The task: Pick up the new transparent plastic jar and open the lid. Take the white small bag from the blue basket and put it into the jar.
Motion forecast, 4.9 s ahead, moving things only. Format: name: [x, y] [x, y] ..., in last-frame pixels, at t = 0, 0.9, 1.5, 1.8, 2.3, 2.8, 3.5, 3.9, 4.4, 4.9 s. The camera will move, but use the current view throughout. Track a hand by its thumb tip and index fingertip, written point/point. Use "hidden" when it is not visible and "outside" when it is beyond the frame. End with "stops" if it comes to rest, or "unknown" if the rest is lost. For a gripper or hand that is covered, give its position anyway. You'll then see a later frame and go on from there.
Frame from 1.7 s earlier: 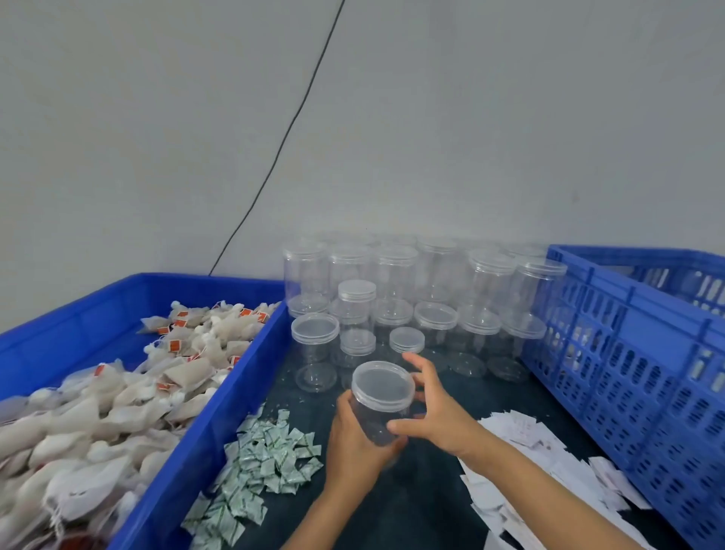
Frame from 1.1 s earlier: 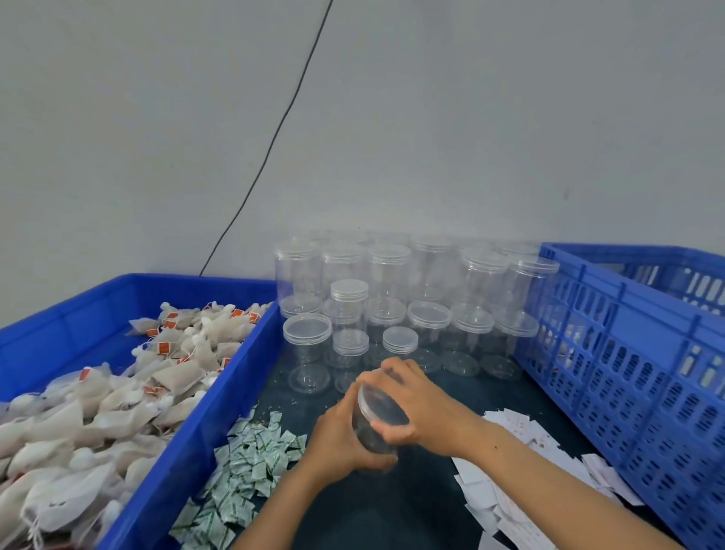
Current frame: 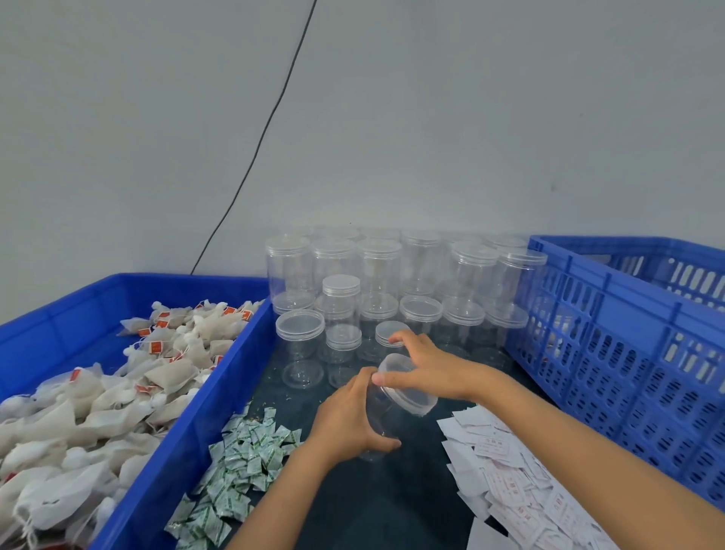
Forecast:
clear plastic jar: [379, 417] [359, 422] [349, 418] stops
clear round jar lid: [407, 384] [406, 421] stops
bunch of white tea bags with orange tags: hidden hidden hidden hidden [227, 323] [219, 326] [217, 320] [226, 312] [248, 282] [228, 312]
left hand: [402, 442]/[385, 379] [380, 462]/[353, 395] [289, 354]/[293, 347] [211, 329]/[210, 309] [204, 318]/[199, 319] [187, 309]/[198, 307] [204, 305]/[201, 308] [184, 293]/[199, 297] [207, 336]/[207, 339] [215, 307]/[221, 302]
right hand: [371, 387]/[381, 339] [391, 441]/[420, 412] [372, 327]/[346, 326] [282, 320]/[254, 317] [255, 322]/[242, 314] [219, 319]/[223, 311] [213, 296]/[212, 300] [208, 318]/[218, 304] [226, 285]/[240, 269] [203, 316]/[212, 301]

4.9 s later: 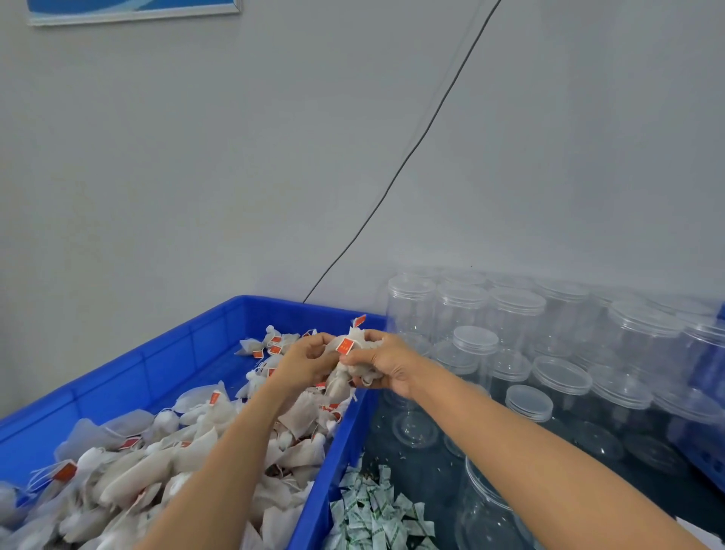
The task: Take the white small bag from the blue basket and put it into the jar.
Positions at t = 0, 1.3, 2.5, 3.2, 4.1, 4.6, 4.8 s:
bunch of white tea bags with orange tags: [353, 354] [496, 367] [561, 420] [616, 414] [601, 422] [575, 426] [562, 423]
left hand: [345, 349]/[349, 344] [461, 378]/[440, 370] [544, 451]/[526, 432] [500, 450]/[509, 450] [502, 445]/[476, 447] [498, 478]/[511, 499] [494, 430]/[512, 423]
right hand: [335, 358]/[342, 341] [499, 377]/[502, 346] [549, 424]/[560, 393] [597, 426]/[592, 389] [575, 427]/[558, 400] [567, 433]/[560, 402] [553, 423]/[550, 402]

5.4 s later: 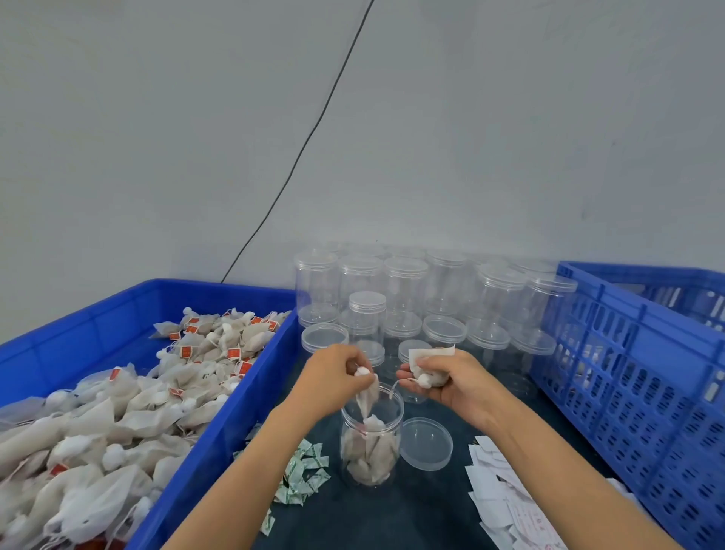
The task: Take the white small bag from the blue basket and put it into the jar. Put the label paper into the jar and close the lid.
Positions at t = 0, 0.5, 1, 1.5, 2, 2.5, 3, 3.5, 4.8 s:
bunch of white tea bags with orange tags: [429, 367] [406, 372] [372, 391] [372, 449] stops
left hand: [373, 373]/[372, 372] [361, 366]/[385, 369] [340, 405]/[338, 419] [356, 375]/[357, 378] [373, 413]/[382, 413] [326, 370]/[352, 366] [308, 471]/[307, 449] [312, 401]/[316, 404] [372, 400]/[362, 381]
right hand: [413, 367]/[408, 358] [396, 370]/[414, 349] [379, 379]/[367, 376] [374, 404]/[357, 407] [440, 378]/[421, 384] [456, 415]/[436, 410] [455, 460]/[436, 443] [455, 453]/[434, 437] [506, 436]/[498, 443]

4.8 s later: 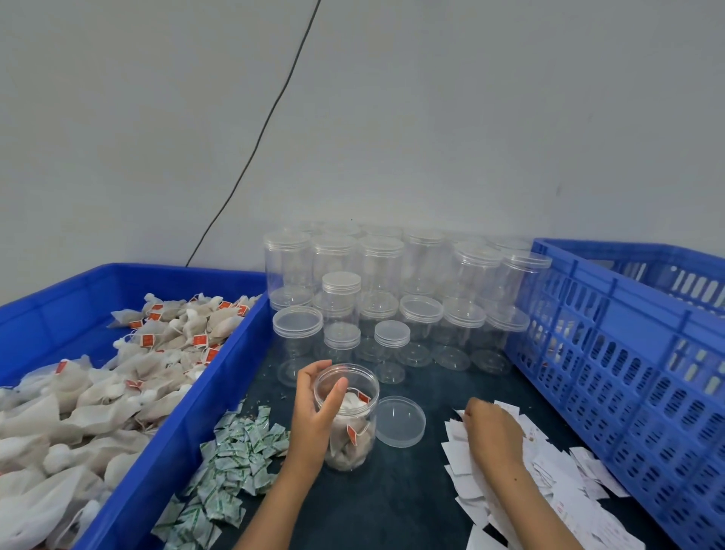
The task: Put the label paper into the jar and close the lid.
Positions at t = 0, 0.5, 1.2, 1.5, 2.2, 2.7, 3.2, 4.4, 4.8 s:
clear plastic jar: [348, 417] [346, 418] [344, 419] [344, 419] [347, 415] [346, 402] [345, 399] [339, 378] [340, 385]
clear round jar lid: [399, 421] [399, 421] [399, 421] [399, 421] [399, 421] [394, 420] [385, 382] [369, 346] [356, 349]
bunch of white tea bags with orange tags: [350, 432] [350, 432] [344, 431] [345, 430] [345, 428] [343, 417] [338, 411] [333, 388] [333, 394]
white paper label with red print: hidden [367, 372] [345, 397] [341, 394] [350, 398] [346, 391] [352, 384] hidden hidden
left hand: [347, 383]/[336, 364] [349, 386]/[336, 367] [377, 437]/[333, 374] [375, 436]/[331, 375] [374, 449]/[332, 389] [365, 444]/[326, 389] [364, 437]/[320, 385] [343, 391]/[309, 351] [314, 371]/[358, 387]
right hand: [481, 412]/[474, 419] [377, 360]/[372, 361] [342, 380]/[341, 383] [344, 386]/[346, 386] [347, 366]/[350, 375] [376, 439]/[413, 384] [368, 407]/[400, 331] [346, 342]/[354, 310] [335, 373]/[325, 326]

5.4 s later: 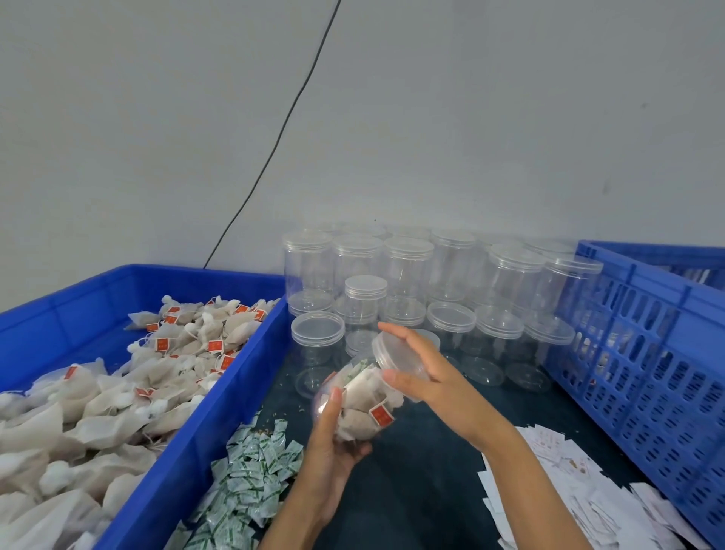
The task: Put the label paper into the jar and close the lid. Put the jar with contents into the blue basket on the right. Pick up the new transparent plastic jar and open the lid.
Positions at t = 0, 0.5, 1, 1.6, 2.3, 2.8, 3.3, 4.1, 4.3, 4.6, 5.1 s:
clear plastic jar: [365, 396] [366, 401] [365, 401] [518, 331] outside hidden hidden hidden hidden hidden hidden
clear round jar lid: [400, 363] [402, 360] [409, 365] [558, 267] outside hidden hidden hidden hidden hidden hidden
bunch of white tea bags with orange tags: [360, 404] [361, 409] [362, 407] [512, 352] outside hidden hidden hidden hidden hidden hidden
left hand: [350, 389]/[358, 379] [357, 399]/[360, 385] [366, 397]/[352, 381] [472, 308]/[526, 343] [654, 225]/[702, 166] [668, 251]/[649, 286] [656, 251]/[655, 272] [399, 305]/[407, 299] [307, 314]/[317, 308] [284, 282]/[274, 266] [329, 265]/[279, 239]
right hand: [379, 368]/[376, 323] [382, 353]/[377, 321] [385, 354]/[385, 326] [527, 288]/[550, 223] [690, 196]/outside [661, 316]/[656, 316] [653, 301]/[645, 313] [424, 298]/[409, 285] [368, 313]/[350, 295] [381, 267]/[369, 252] [345, 237]/[333, 230]

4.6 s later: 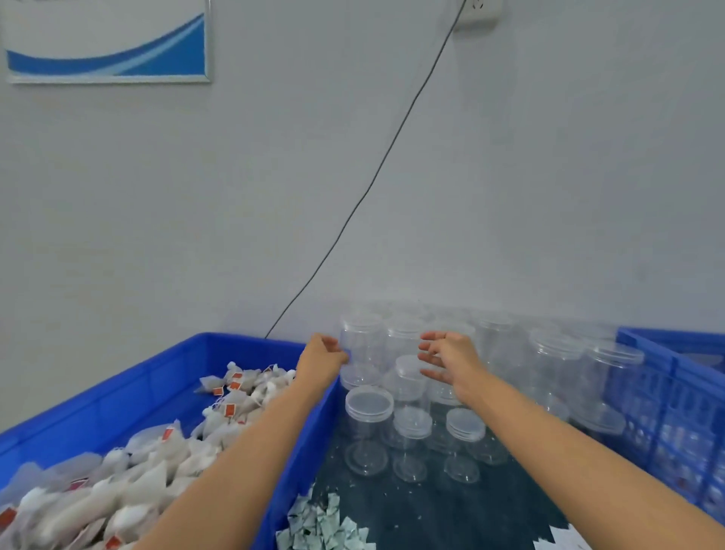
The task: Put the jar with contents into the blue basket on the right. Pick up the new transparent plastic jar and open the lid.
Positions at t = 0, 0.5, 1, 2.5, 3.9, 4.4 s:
clear plastic jar: [362, 352] [362, 349] [360, 319] [444, 516] stops
clear round jar lid: [362, 322] [362, 321] [359, 293] [458, 475] [470, 492] [470, 498]
left hand: [344, 360]/[335, 344] [380, 343]/[336, 317] [386, 310]/[336, 290] outside/[461, 471] outside/[462, 471] outside/[459, 467]
right hand: [430, 351]/[420, 338] [396, 321]/[386, 313] [387, 301]/[383, 290] [436, 486]/[453, 447] [446, 526]/[430, 435] [493, 504]/[433, 464]

